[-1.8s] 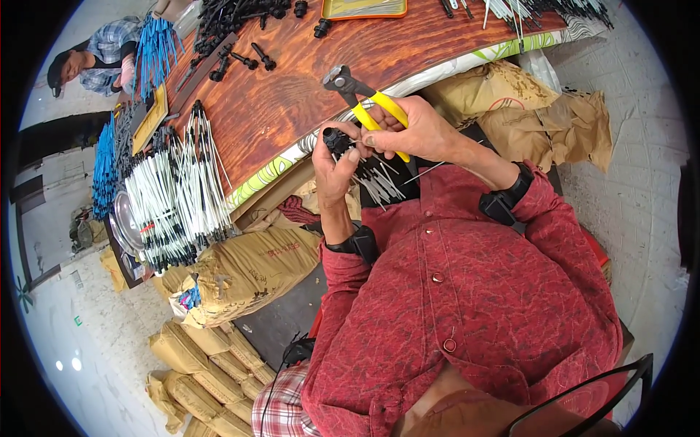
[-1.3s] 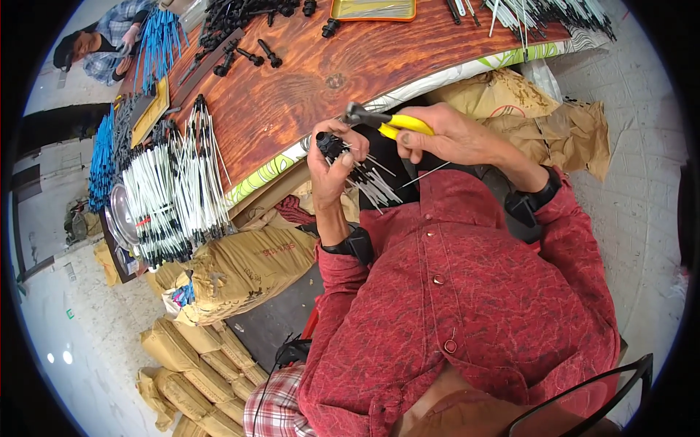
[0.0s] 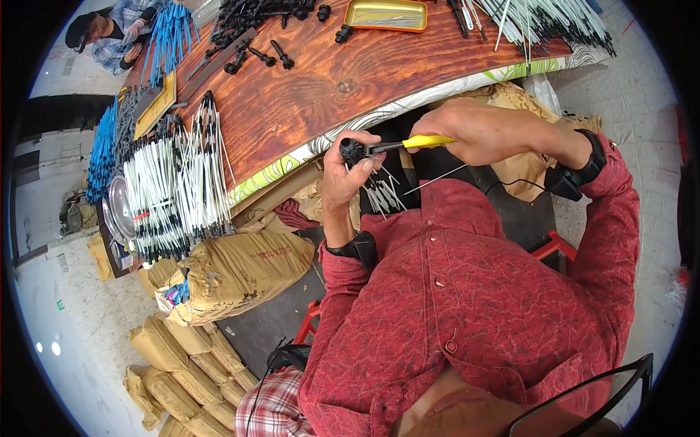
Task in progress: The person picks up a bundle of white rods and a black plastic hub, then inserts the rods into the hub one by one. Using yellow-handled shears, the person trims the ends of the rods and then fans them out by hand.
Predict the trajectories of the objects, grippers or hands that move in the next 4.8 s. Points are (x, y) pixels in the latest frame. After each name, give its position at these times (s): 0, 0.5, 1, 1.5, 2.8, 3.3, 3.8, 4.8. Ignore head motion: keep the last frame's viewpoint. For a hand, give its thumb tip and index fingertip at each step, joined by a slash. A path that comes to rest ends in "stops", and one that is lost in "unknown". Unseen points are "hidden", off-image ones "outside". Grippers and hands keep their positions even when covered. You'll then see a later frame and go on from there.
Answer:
yellow-handled cutting pliers: (410, 143) (411, 143) (414, 139) (414, 143) (416, 148) (382, 129) (391, 137) (411, 125)
left hand: (373, 162)/(372, 140) (375, 161)/(377, 139) (382, 155)/(383, 137) (377, 158)/(380, 141) (373, 164)/(366, 130) (372, 161)/(357, 136) (377, 154)/(363, 139) (379, 148)/(366, 128)
right hand: (447, 148)/(419, 151) (448, 144)/(420, 144) (455, 139)/(428, 138) (454, 145)/(418, 144) (441, 160)/(419, 155) (380, 153)/(379, 136) (383, 153)/(380, 142) (426, 136)/(413, 123)

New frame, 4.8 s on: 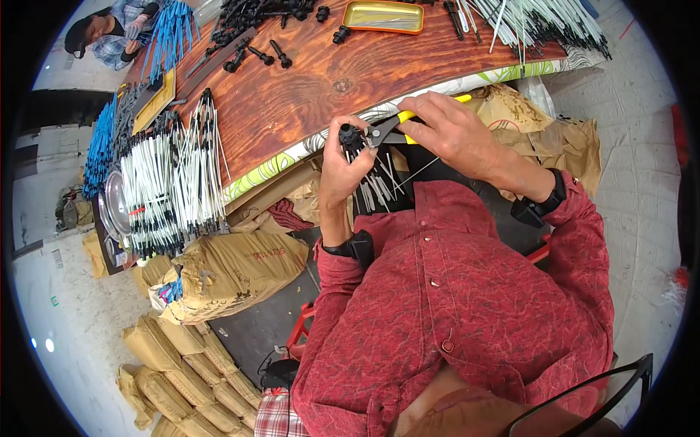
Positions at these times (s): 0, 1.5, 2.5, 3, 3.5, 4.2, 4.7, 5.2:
yellow-handled cutting pliers: (407, 125) (411, 162) (407, 147) (407, 139) (417, 152) (419, 143) (398, 118) (391, 110)
bundle of white rods with black hub: (366, 168) (363, 177) (364, 176) (366, 174) (369, 175) (371, 172) (375, 173) (382, 176)
left hand: (374, 148)/(362, 128) (363, 174)/(364, 147) (370, 162)/(367, 144) (374, 154)/(367, 135) (379, 156)/(374, 138) (384, 152)/(377, 132) (382, 154)/(378, 143) (398, 161)/(397, 153)
right hand: (422, 136)/(409, 122) (427, 176)/(429, 151) (437, 152)/(427, 151) (436, 140)/(419, 134) (443, 163)/(423, 169) (441, 155)/(425, 161) (416, 138)/(404, 138) (409, 127)/(409, 128)

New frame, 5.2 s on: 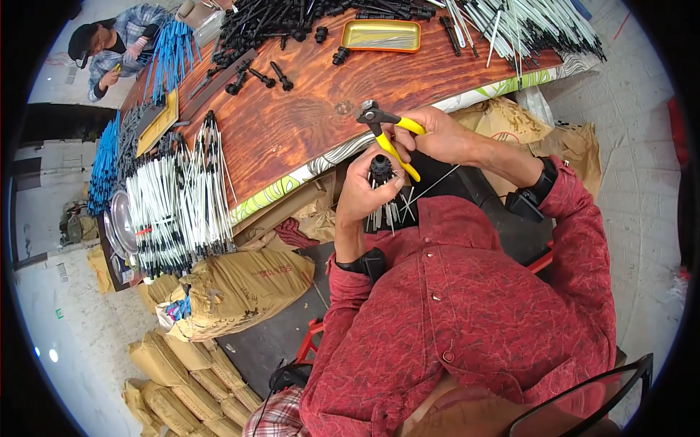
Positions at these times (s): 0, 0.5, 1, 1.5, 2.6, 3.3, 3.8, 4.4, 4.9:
yellow-handled cutting pliers: (390, 131) (392, 133) (417, 159) (417, 156) (421, 160) (421, 164) (416, 168) (414, 171) (411, 192)
bundle of white rods with black hub: (384, 196) (383, 198) (371, 188) (376, 193) (380, 198) (379, 196) (377, 196) (374, 197) (365, 203)
left hand: (399, 181)/(398, 173) (398, 187)/(397, 178) (379, 173)/(369, 156) (387, 178)/(375, 156) (394, 186)/(392, 155) (393, 184)/(388, 154) (392, 185)/(387, 158) (387, 187)/(380, 155) (366, 205)/(364, 167)
right hand: (408, 147)/(408, 148) (420, 150)/(412, 156) (439, 164)/(409, 172) (443, 159)/(417, 165) (451, 159)/(425, 167) (433, 181)/(430, 171) (437, 173)/(430, 166) (424, 178)/(422, 160) (400, 204)/(417, 195)

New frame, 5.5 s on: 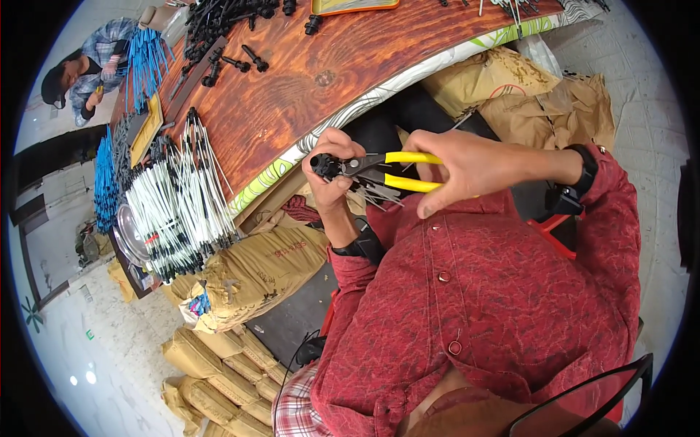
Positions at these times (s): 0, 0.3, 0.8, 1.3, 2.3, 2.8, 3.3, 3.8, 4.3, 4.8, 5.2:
yellow-handled cutting pliers: (394, 170) (401, 166) (399, 173) (406, 172) (404, 181) (413, 163) (393, 152) (418, 141) (397, 152) (380, 42) (378, 46)
bundle of white rods with black hub: (352, 180) (358, 181) (356, 186) (359, 186) (358, 187) (365, 182) (361, 169) (372, 172) (359, 168) (324, 187) (340, 181)
left hand: (348, 185)/(352, 151) (360, 187)/(356, 147) (355, 195)/(360, 154) (356, 194)/(359, 153) (352, 200)/(362, 156) (368, 184)/(370, 148) (352, 153)/(341, 116) (367, 165)/(367, 128) (346, 155)/(344, 119) (228, 196)/(221, 177) (249, 181)/(252, 183)
right hand: (421, 204)/(415, 173) (436, 194)/(414, 144) (435, 198)/(422, 160) (446, 192)/(440, 178) (430, 158)/(432, 214) (436, 159)/(464, 176) (415, 160)/(440, 171) (443, 138)/(474, 153) (412, 152)/(429, 177) (399, 40)/(391, 17) (529, 118)/(522, 97)

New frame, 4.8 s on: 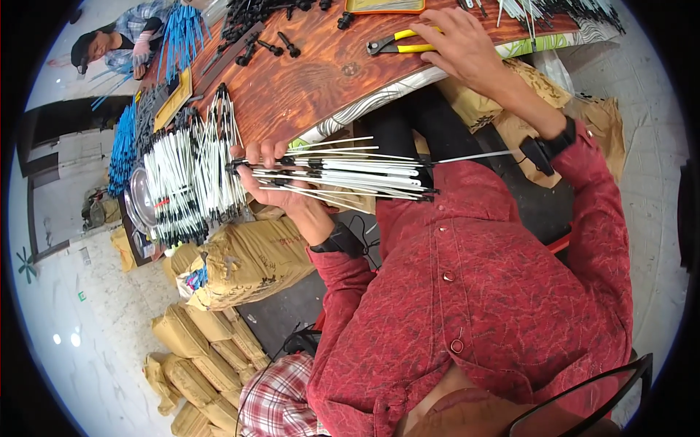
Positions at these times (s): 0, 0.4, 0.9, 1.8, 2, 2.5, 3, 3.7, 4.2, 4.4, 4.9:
bundle of white rods with black hub: (337, 175) (353, 173) (402, 188) (392, 185) (392, 183) (396, 189) (397, 193) (397, 177) (392, 174) stops
left hand: (243, 170)/(238, 151) (265, 161)/(267, 164) (326, 153)/(332, 152) (387, 175)/(388, 169) (376, 186)/(384, 186) (372, 191)/(376, 176) (384, 216)/(383, 192) (412, 364)/(432, 345) (390, 343)/(402, 300) (399, 320)/(404, 278) (358, 350)/(370, 306)
right hand: (423, 42)/(418, 19) (544, 132)/(539, 112) (409, 157)/(393, 132) (406, 191)/(376, 165) (407, 184)/(390, 173) (408, 204)/(395, 182) (408, 208)/(400, 180) (408, 192)/(401, 174) (402, 187)/(398, 167) stops

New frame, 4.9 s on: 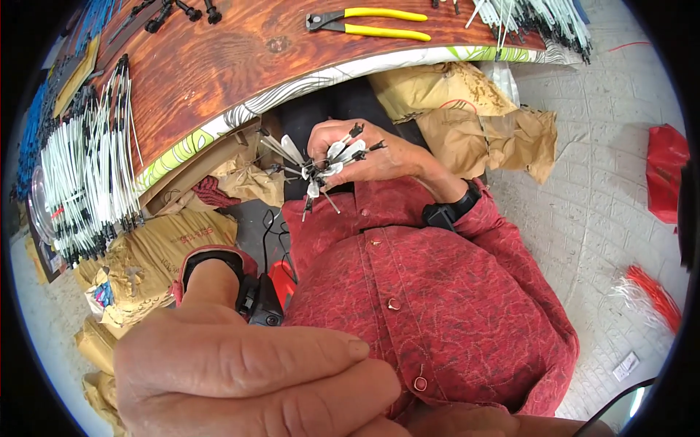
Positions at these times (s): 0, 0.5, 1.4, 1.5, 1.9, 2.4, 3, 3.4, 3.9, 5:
bundle of white rods with black hub: (314, 169) (315, 169) (308, 176) (310, 176) (311, 179) (322, 196) (327, 209) (324, 203) (309, 188) (303, 155)
left hand: outside/(364, 416) outside/(410, 417) (270, 184)/(268, 165) (282, 187)/(274, 162) (306, 204)/(277, 145) (323, 206)/(303, 176) (319, 211)/(312, 196) (318, 205)/(318, 190) (300, 174)/(286, 158) (278, 135)/(261, 120)
right hand: (327, 189)/(322, 166) (328, 186)/(323, 164) (320, 192)/(316, 165) (321, 192)/(317, 164) (324, 200)/(314, 170) (348, 197)/(325, 182) (344, 214)/(324, 195) (338, 214)/(318, 195) (311, 193)/(306, 181) (304, 154)/(295, 152)

